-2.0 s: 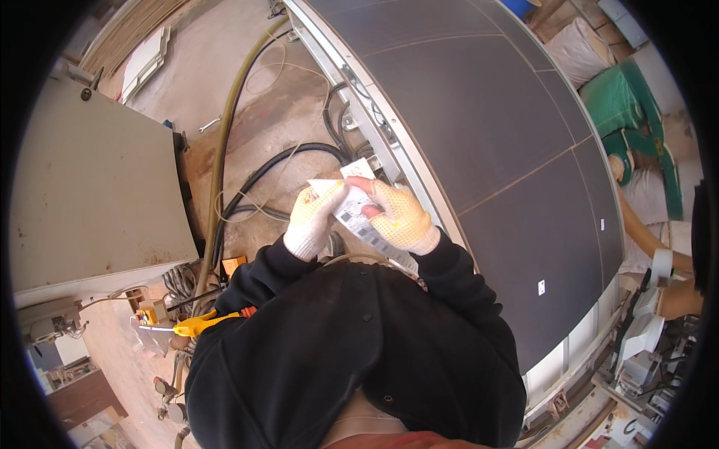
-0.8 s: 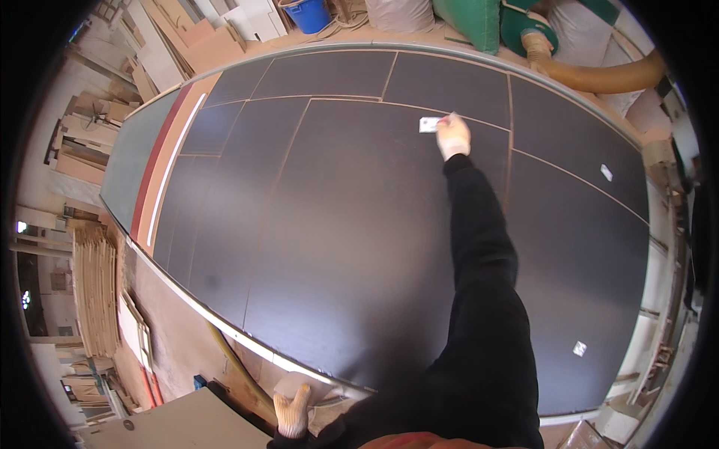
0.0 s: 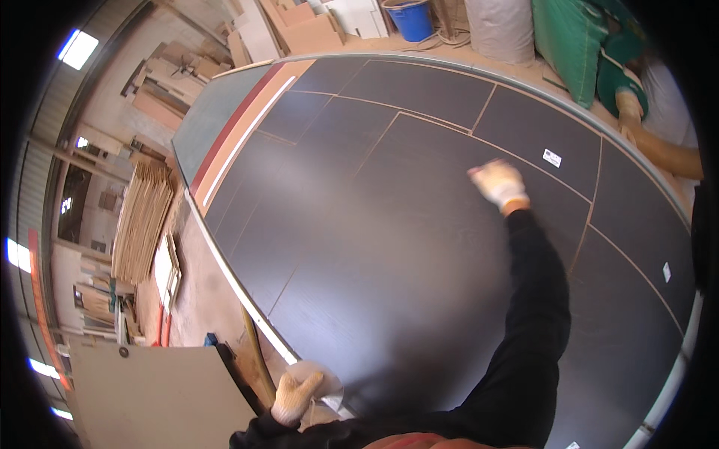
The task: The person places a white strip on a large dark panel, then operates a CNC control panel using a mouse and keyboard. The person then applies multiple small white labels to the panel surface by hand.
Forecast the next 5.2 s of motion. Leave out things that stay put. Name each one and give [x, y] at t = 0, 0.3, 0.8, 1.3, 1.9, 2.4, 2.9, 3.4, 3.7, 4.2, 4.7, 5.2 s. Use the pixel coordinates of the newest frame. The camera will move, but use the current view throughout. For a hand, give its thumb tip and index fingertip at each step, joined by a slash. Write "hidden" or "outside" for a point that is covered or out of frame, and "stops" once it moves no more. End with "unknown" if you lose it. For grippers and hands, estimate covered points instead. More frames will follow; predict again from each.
long label backing strip: [317, 379] [284, 388] [269, 408] [270, 400] [261, 405] [200, 376] [161, 363] [158, 319] [149, 274] [199, 225] [218, 224] [218, 219]
small white printed label: hidden hidden [264, 433] [400, 312] [413, 317] stops
small white printed label: hidden hidden hidden hidden hidden [195, 387] [147, 361] [124, 280] [184, 213] [314, 141] [399, 90] [397, 92]
left hand: [321, 375]/[326, 374] [276, 382]/[286, 385] [274, 402]/[283, 399] [260, 394]/[268, 394] [262, 410]/[271, 402] [194, 374]/[201, 370] [155, 352]/[157, 351] [131, 322]/[138, 321] [140, 265]/[142, 262] [199, 226]/[201, 224] [218, 220]/[219, 216] [220, 221]/[222, 219]
right hand: [475, 173]/[491, 171] [306, 399]/[291, 370] [287, 416]/[278, 406] [418, 301]/[423, 300] [323, 349]/[331, 337] [210, 380]/[201, 366] [155, 360]/[156, 356] [137, 273]/[136, 273] [204, 207]/[204, 205] [332, 138]/[336, 138] [411, 89]/[416, 90] [372, 100]/[393, 98]

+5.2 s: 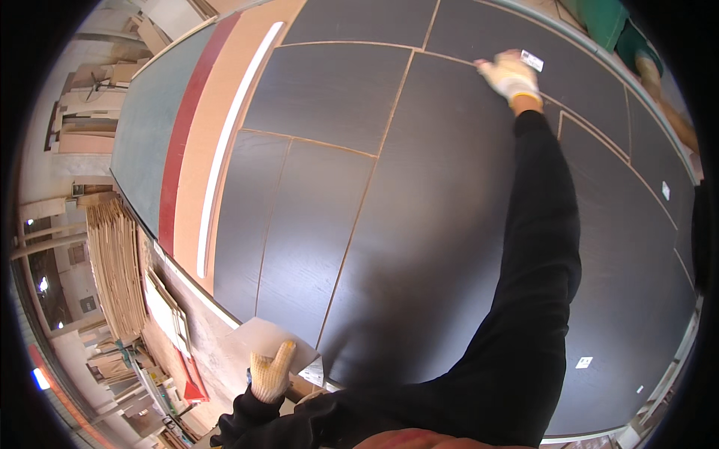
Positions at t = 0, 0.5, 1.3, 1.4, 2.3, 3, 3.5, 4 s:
long label backing strip: [281, 346] [251, 381] [249, 395] [250, 391] [259, 398] [289, 366] [308, 358] [258, 393]
small white printed label: hidden hidden [234, 442] [240, 437] [436, 267] stops
left hand: [288, 348]/[288, 341] [238, 371]/[242, 365] [244, 389]/[253, 382] [247, 387]/[257, 378] [247, 398]/[256, 391] [288, 366]/[292, 366] [315, 367]/[321, 375] [244, 394]/[254, 389]
right hand: [481, 62]/[507, 62] [274, 390]/[253, 362] [266, 406]/[264, 396] [270, 404]/[270, 394] [432, 265]/[457, 253] [495, 67]/[515, 72] [480, 79]/[493, 81] [288, 407]/[275, 388]

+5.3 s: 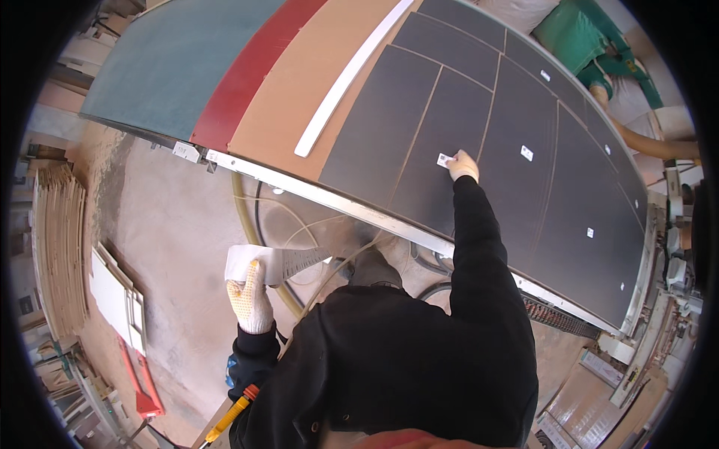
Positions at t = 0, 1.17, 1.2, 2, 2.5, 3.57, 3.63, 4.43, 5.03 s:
long label backing strip: [273, 264] [311, 182] [311, 180] [341, 128] [342, 131] [347, 113] [350, 114] [353, 130] [358, 138]
small white printed label: hidden [313, 166] [317, 164] [463, 24] [430, 3] [473, 25] stops
small white printed label: hidden hidden hidden hidden hidden hidden hidden [403, 71] [437, 53]
left hand: [255, 260]/[260, 255] [290, 163]/[296, 160] [295, 165]/[300, 163] [335, 118]/[331, 127] [339, 125]/[335, 136] [338, 99]/[336, 101] [337, 99]/[336, 102] [343, 129]/[352, 138] [354, 131]/[356, 137]
right hand: [450, 157]/[458, 154] [323, 169]/[312, 156] [325, 167]/[317, 156] [471, 33]/[467, 32] [429, 7]/[428, 8] [367, 122]/[344, 104] [370, 125]/[348, 105] [378, 123]/[380, 120] [456, 73]/[465, 66]

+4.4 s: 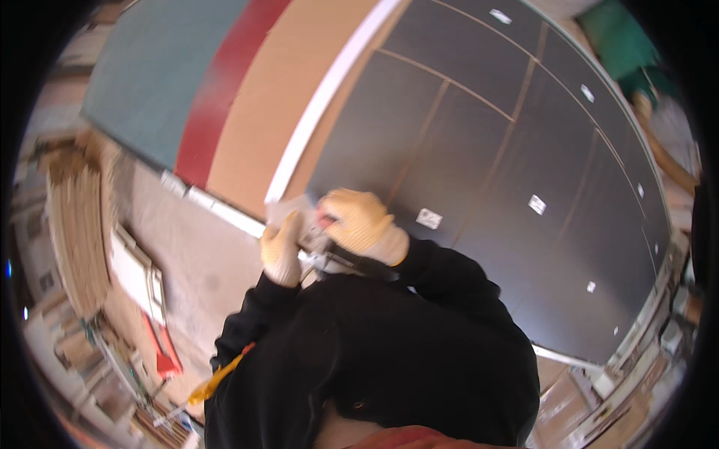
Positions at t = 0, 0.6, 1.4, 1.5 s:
long label backing strip: [301, 222] [318, 210] [287, 236] [284, 243]
small white printed label: [315, 230] [386, 162] [463, 95] [463, 95]
left hand: [293, 215]/[305, 222] [313, 203]/[318, 206] [292, 237]/[301, 225] [292, 247]/[302, 236]
right hand: [327, 216]/[331, 211] [472, 79]/[485, 70] [318, 250]/[303, 233] [313, 258]/[299, 243]

